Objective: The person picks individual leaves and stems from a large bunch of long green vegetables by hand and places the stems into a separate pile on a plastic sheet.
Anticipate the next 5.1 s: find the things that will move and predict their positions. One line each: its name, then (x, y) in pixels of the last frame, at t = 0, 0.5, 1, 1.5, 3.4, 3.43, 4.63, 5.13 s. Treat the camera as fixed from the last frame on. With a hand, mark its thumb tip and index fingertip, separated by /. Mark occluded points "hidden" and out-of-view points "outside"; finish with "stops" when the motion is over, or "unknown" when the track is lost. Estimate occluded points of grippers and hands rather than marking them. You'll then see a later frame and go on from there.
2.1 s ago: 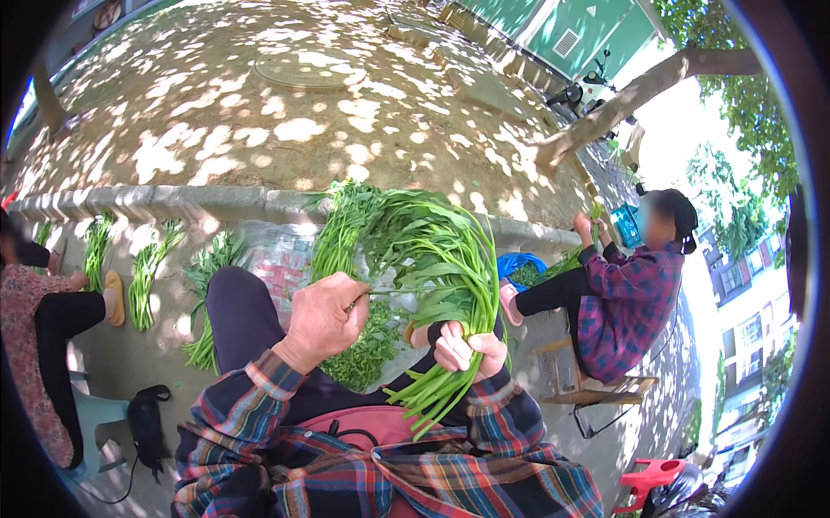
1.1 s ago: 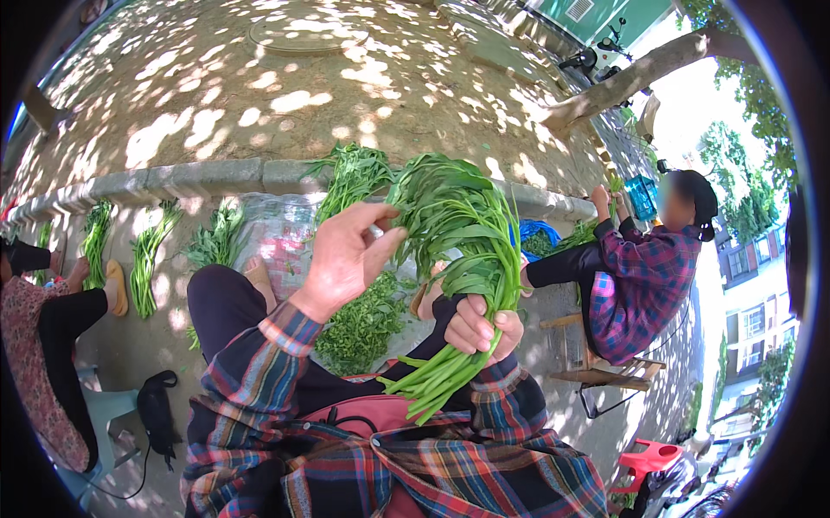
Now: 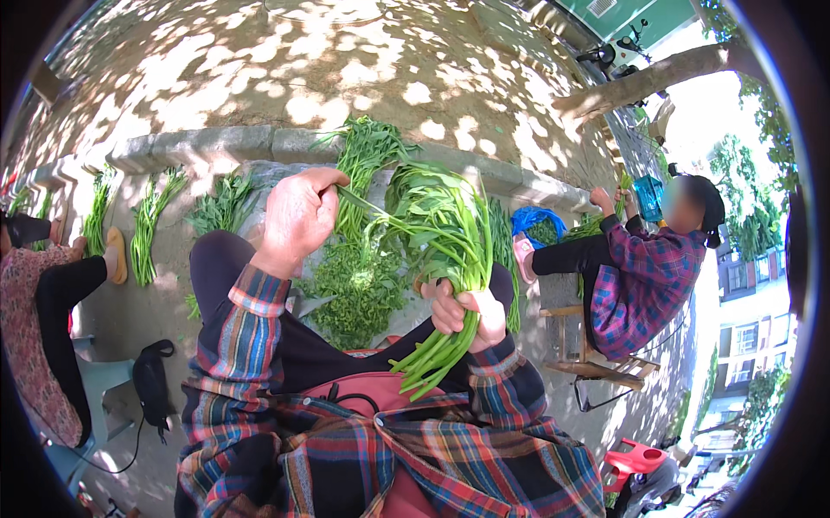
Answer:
bunch of long green vegetables: (456, 259) (438, 247) (417, 244) (393, 251) (395, 253) (396, 253) (418, 274) (428, 283)
left hand: (330, 186)/(344, 177) (386, 272)/(382, 270) (385, 230)/(382, 224) (348, 181)/(363, 175) (336, 224)/(337, 222) (333, 224)/(334, 222) (354, 271)/(359, 266) (266, 203)/(274, 170)
right hand: (466, 293)/(448, 290) (426, 272)/(425, 264) (404, 280)/(404, 270) (398, 298)/(403, 278) (410, 303)/(413, 278) (412, 304)/(415, 279) (441, 324)/(443, 304) (443, 329)/(447, 307)

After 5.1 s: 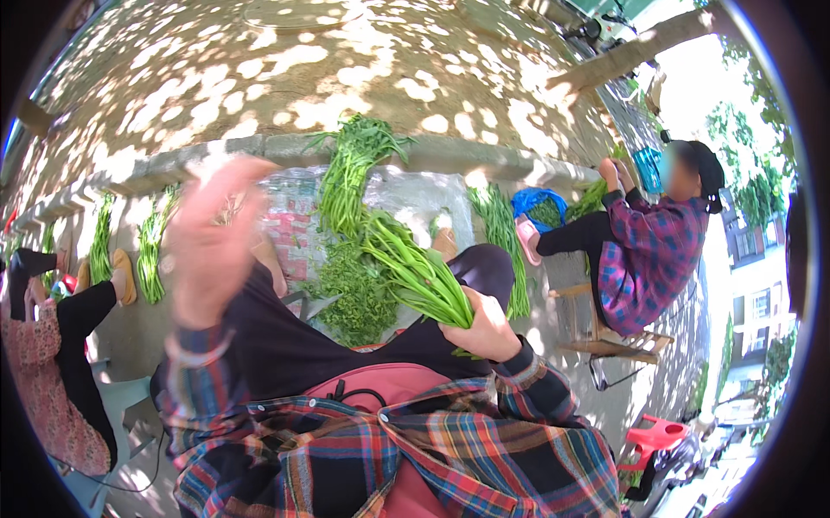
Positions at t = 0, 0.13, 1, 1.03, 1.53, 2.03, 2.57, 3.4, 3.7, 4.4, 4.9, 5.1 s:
bunch of long green vegetables: (421, 275) (415, 270) (409, 270) (410, 268) (405, 261) (411, 262) (414, 257) (414, 246) (425, 232) (415, 241) (404, 240) (406, 239)
left hand: (245, 216)/(249, 183) (76, 235)/(89, 192) (257, 202)/(270, 188) (258, 204)/(271, 190) (253, 299)/(263, 284) (266, 327)/(274, 310) (272, 341)/(282, 312) unknown
right hand: (441, 319)/(444, 297) (438, 320)/(442, 300) (430, 319)/(435, 300) (430, 319)/(434, 298) (423, 318)/(430, 296) (430, 319)/(436, 296) (432, 316)/(438, 291) (430, 313)/(435, 282) (435, 306)/(436, 279) (416, 298)/(420, 273) (405, 296)/(409, 271) (406, 296)/(409, 270)

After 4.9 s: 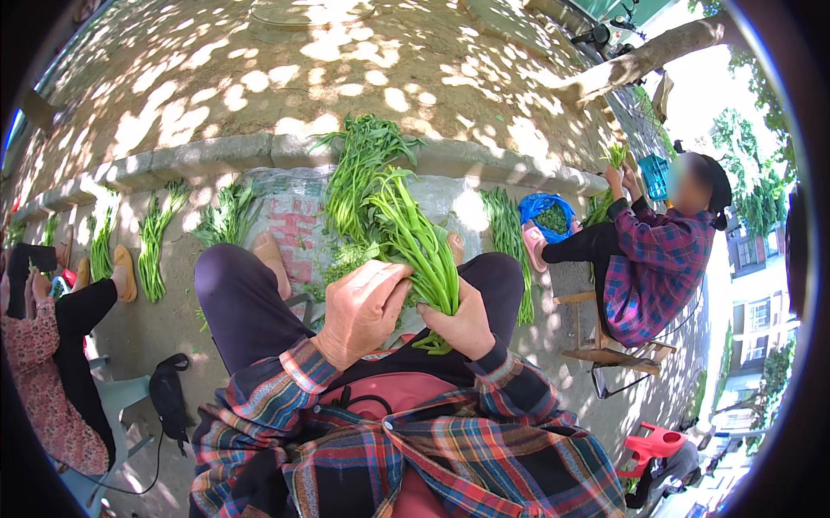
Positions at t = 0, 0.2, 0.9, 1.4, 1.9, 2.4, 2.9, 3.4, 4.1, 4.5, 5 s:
bunch of long green vegetables: (421, 249) (423, 247) (447, 234) (460, 242) (454, 240) (465, 255) (465, 270) (464, 271) (469, 276) (490, 271) (483, 274)
left hand: (405, 284)/(409, 269) (399, 287)/(404, 274) (403, 300)/(413, 283) (403, 297)/(407, 287) (415, 298)/(415, 296) (376, 277)/(381, 267) (389, 325)/(399, 297) (390, 325)/(394, 306) (389, 326)/(396, 315) (387, 315)/(389, 314) (370, 281)/(359, 288)
right hand: (421, 306)/(425, 279) (421, 305)/(425, 279) (438, 255)/(437, 252) (454, 247)/(443, 245) (446, 255)/(436, 248) (464, 253)/(451, 247) (475, 248)/(465, 246) (484, 249)/(475, 249) (485, 251)/(478, 253) (523, 247)/(516, 247) (515, 247)/(508, 247)

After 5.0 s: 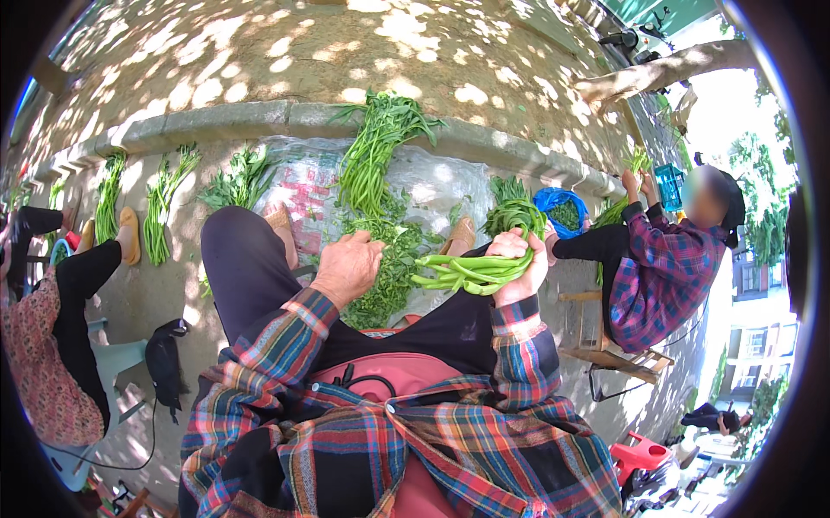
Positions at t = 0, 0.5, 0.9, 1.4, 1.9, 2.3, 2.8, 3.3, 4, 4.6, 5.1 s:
bunch of long green vegetables: (499, 259) (497, 259) (497, 260) (493, 263) (490, 265) (490, 267) (504, 268) (497, 267) (495, 268) (510, 264) (420, 212)
left hand: (382, 255)/(371, 261) (374, 246)/(372, 242) (387, 248)/(392, 236) (414, 300)/(415, 289) (412, 309)/(408, 306) (406, 292)/(407, 293) (389, 260)/(385, 259) (419, 298)/(413, 294) (408, 286)/(402, 287) (390, 249)/(380, 241) (445, 292)/(422, 235)
right hand: (534, 235)/(527, 233) (526, 237)/(518, 234) (523, 236)/(515, 234) (520, 235)/(512, 234) (517, 233)/(507, 236) (515, 237)/(505, 238) (532, 241)/(525, 238) (515, 238)/(508, 236) (511, 241)/(505, 239) (523, 237)/(517, 233) (411, 238)/(412, 223)

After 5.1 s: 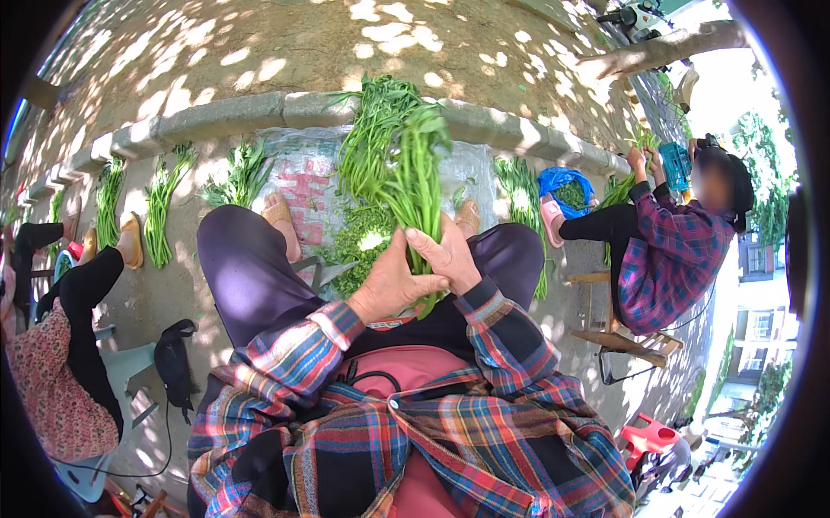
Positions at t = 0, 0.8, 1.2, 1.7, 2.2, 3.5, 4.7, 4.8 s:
bunch of long green vegetables: (420, 201) (392, 236) (395, 236) (392, 239) (373, 228) (386, 221) (373, 236) (370, 237)
left hand: (449, 283)/(423, 224) (394, 271)/(406, 239) (411, 278)/(411, 237) (398, 274)/(405, 240) (386, 253)/(384, 226) (417, 256)/(412, 231) (394, 248)/(398, 235) (393, 248)/(396, 234)
right hand: (412, 228)/(412, 212) (396, 257)/(393, 237) (404, 252)/(397, 235) (408, 247)/(402, 237) (426, 235)/(416, 224) (413, 244)/(410, 236) stops

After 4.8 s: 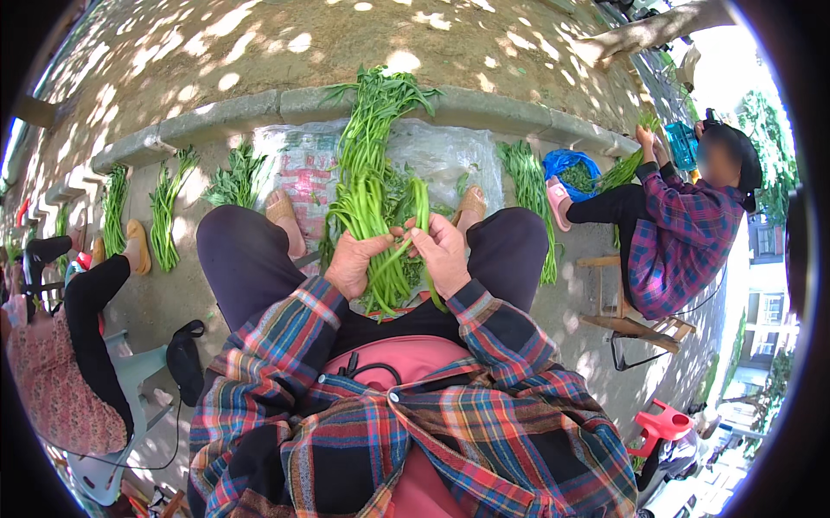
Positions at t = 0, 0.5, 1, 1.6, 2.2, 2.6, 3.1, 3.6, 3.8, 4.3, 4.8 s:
bunch of long green vegetables: (367, 227) (378, 208) (389, 232) (347, 223) (386, 221) (391, 214) (382, 226) (337, 221) (302, 199) (365, 212) (385, 213)
small handful of green stems: (421, 218) (454, 209) (432, 218) (483, 208) (451, 206) (440, 207) (433, 213) (477, 218) (490, 218) (459, 205) (433, 213)
left hand: (390, 237)/(393, 223) (403, 250)/(400, 226) (419, 252)/(417, 229) (363, 222)/(363, 209) (404, 251)/(404, 226) (419, 251)/(410, 221) (401, 243)/(403, 225) (340, 209)/(344, 208) (289, 181)/(297, 178) (382, 228)/(380, 213) (412, 253)/(409, 219)
right hand: (413, 230)/(409, 225) (443, 210)/(440, 204) (424, 217)/(421, 210) (483, 207)/(478, 200) (430, 221)/(423, 218) (412, 229)/(415, 231) (416, 226)/(411, 228) (473, 212)/(465, 212) (488, 211)/(481, 209) (443, 214)/(435, 212) (411, 232)/(405, 216)

